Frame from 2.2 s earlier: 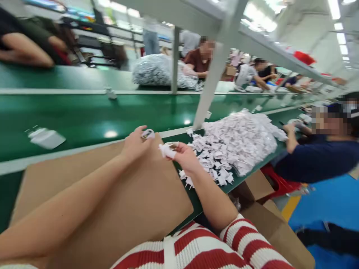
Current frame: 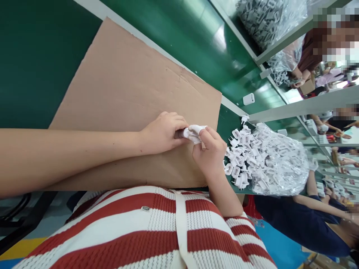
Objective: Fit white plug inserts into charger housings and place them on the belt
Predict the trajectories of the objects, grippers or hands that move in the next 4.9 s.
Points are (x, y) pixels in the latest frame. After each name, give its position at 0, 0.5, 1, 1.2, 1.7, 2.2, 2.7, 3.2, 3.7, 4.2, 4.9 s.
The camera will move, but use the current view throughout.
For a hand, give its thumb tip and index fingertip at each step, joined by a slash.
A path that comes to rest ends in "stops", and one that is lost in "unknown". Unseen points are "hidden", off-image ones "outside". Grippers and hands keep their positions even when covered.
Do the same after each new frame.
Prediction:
white charger housing: (181, 134) (207, 96) (201, 24) (201, 24) (201, 24) (201, 24) hidden hidden hidden hidden hidden
white plug insert: (188, 133) (216, 92) (203, 11) (203, 11) (203, 11) (203, 11) hidden hidden hidden hidden hidden
white charger housing: (248, 99) (248, 99) (248, 99) (248, 99) (244, 89) (201, 134) (186, 131) (183, 132) (182, 132) (188, 137) (202, 142)
white plug insert: hidden hidden (231, 126) (240, 126) (236, 124) (206, 133) (194, 132) (190, 132) (190, 133) (192, 131) (202, 130)
left hand: (191, 139)/(185, 137) (196, 101)/(191, 90) (204, 40)/outside (233, 78)/(232, 45) (226, 92)/(229, 86) (194, 141)/(193, 130) (194, 137)/(192, 134) (194, 137)/(190, 135) (194, 139)/(190, 135) (196, 139)/(191, 135) (200, 150)/(198, 140)
right hand: (199, 138)/(190, 135) (233, 134)/(237, 123) (232, 125)/(233, 121) (245, 123)/(237, 119) (241, 127)/(239, 120) (208, 136)/(213, 127) (203, 137)/(198, 128) (202, 138)/(193, 127) (204, 137)/(192, 133) (198, 134)/(199, 122) (202, 147)/(205, 133)

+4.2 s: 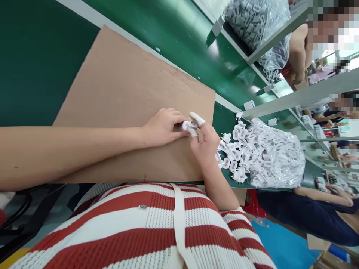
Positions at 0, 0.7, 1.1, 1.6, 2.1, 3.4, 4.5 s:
white charger housing: (181, 127) (190, 129) (192, 133) (195, 134) (193, 136) (184, 135) hidden
white plug insert: (187, 126) (197, 115) (193, 118) (200, 119) (198, 117) (184, 118) hidden
left hand: (191, 133)/(187, 130) (193, 138)/(192, 132) (195, 131)/(199, 139) (190, 136)/(201, 140) (191, 129)/(198, 143) (191, 123)/(188, 141) unknown
right hand: (193, 128)/(193, 117) (195, 137)/(198, 125) (199, 139)/(201, 126) (202, 141)/(207, 128) (198, 143)/(203, 129) (183, 146)/(192, 126) (227, 140)/(222, 129)

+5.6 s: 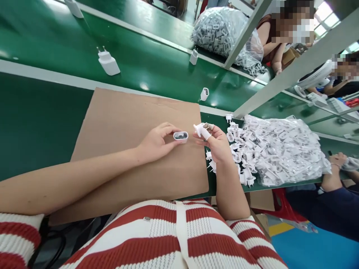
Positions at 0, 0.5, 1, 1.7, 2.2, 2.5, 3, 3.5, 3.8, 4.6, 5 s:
white charger housing: (180, 136) (157, 137) (155, 139) (147, 140) (148, 144) (151, 109) (111, 67) stops
white plug insert: (199, 130) (147, 133) (149, 136) (137, 137) (150, 142) (151, 105) (105, 56) (105, 56) (105, 56) hidden hidden
white charger housing: (205, 94) (205, 94) (205, 94) (205, 94) (205, 94) (205, 94) (205, 94) (169, 96) (183, 143) (182, 143) (185, 143)
white plug insert: hidden hidden hidden hidden hidden hidden (211, 144) (212, 137) (203, 140) (191, 143) (197, 139)
left hand: (184, 140)/(183, 134) (182, 144)/(181, 140) (182, 144)/(181, 140) (181, 144)/(181, 141) (182, 146)/(184, 137) (166, 114)/(163, 108) (143, 71)/(114, 54) (173, 100)/(167, 99) (184, 147)/(185, 143) stops
right hand: (199, 130)/(200, 127) (187, 139)/(180, 135) (188, 138)/(182, 138) (189, 140)/(182, 141) (190, 141)/(184, 140) (216, 149)/(211, 136) (219, 147)/(211, 141) (212, 139)/(215, 130) (204, 141)/(205, 134) (189, 148)/(178, 141) (188, 143)/(189, 137)

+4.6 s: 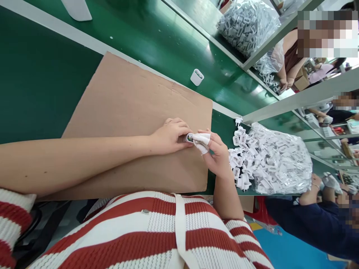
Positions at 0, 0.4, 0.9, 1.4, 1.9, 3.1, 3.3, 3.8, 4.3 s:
white charger housing: (189, 137) (192, 137) (185, 137) (185, 137) (184, 138) (165, 58) stops
white plug insert: (196, 139) (203, 136) (194, 138) (193, 137) (192, 138) (166, 47) stops
white charger housing: (197, 77) (197, 77) (197, 77) (197, 77) (197, 77) (124, 25) (122, 26) (189, 138) (178, 136)
white plug insert: hidden hidden hidden hidden hidden (238, 142) (233, 150) (207, 134) (183, 134)
left hand: (194, 144)/(193, 139) (194, 143)/(193, 139) (194, 143)/(192, 139) (194, 143)/(192, 139) (195, 143)/(192, 140) (140, 44)/(108, 6) (139, 45)/(111, 14) (194, 148)/(188, 137) (191, 144)/(185, 142)
right hand: (201, 145)/(193, 136) (201, 140)/(203, 134) (199, 141)/(198, 129) (199, 137)/(194, 132) (202, 137)/(196, 137) (212, 145)/(219, 128) (213, 150)/(218, 137) (205, 138)/(208, 134) (192, 139)/(190, 131)

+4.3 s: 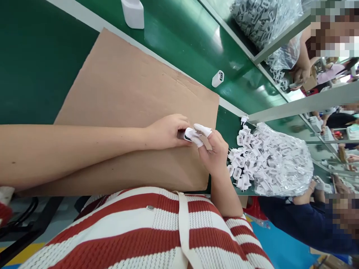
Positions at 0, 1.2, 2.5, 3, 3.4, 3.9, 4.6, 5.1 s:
white charger housing: (183, 134) (194, 88) (131, 0) hidden hidden hidden hidden hidden
white plug insert: (190, 134) (197, 81) outside hidden hidden hidden hidden hidden
white charger housing: (218, 78) (218, 78) (196, 135) (194, 133) (187, 133) stops
white plug insert: hidden hidden (213, 138) (208, 131) (192, 134) stops
left hand: (195, 143)/(188, 139) (193, 104)/(186, 96) (195, 141)/(196, 134) (196, 140)/(196, 135) (194, 138)/(193, 135) stops
right hand: (197, 138)/(196, 129) (235, 134)/(240, 124) (211, 138)/(215, 130) (209, 136)/(209, 129) (199, 137)/(198, 130) (199, 135)/(198, 130) (201, 134)/(196, 130) (204, 136)/(195, 132)

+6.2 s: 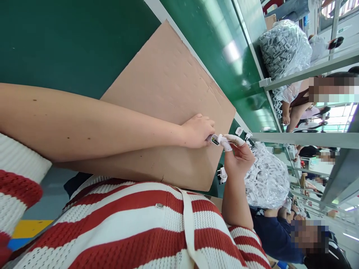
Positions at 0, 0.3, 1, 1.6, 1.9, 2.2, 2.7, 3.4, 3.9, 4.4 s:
white charger housing: (214, 140) (211, 139) (242, 153) (243, 164) (241, 151) (254, 93) (251, 78) (268, 27) stops
white plug insert: (221, 140) (216, 138) (274, 167) (252, 166) (248, 152) (260, 92) (261, 74) (288, 14) stops
left hand: (210, 143)/(207, 140) (210, 143)/(207, 140) (210, 142)/(207, 138) (211, 143)/(208, 133) (217, 135)/(210, 122) (233, 84)/(230, 76) (231, 77)/(233, 47) (231, 144)/(233, 130) (231, 129)/(237, 118) (207, 23)/outside
right hand: (222, 142)/(225, 137) (220, 142)/(219, 137) (218, 144)/(215, 137) (223, 171)/(235, 172) (226, 163)/(235, 163) (228, 167)/(233, 165) (232, 172)/(239, 168) (228, 165)/(234, 166) (230, 154)/(239, 149) (227, 148)/(235, 142)

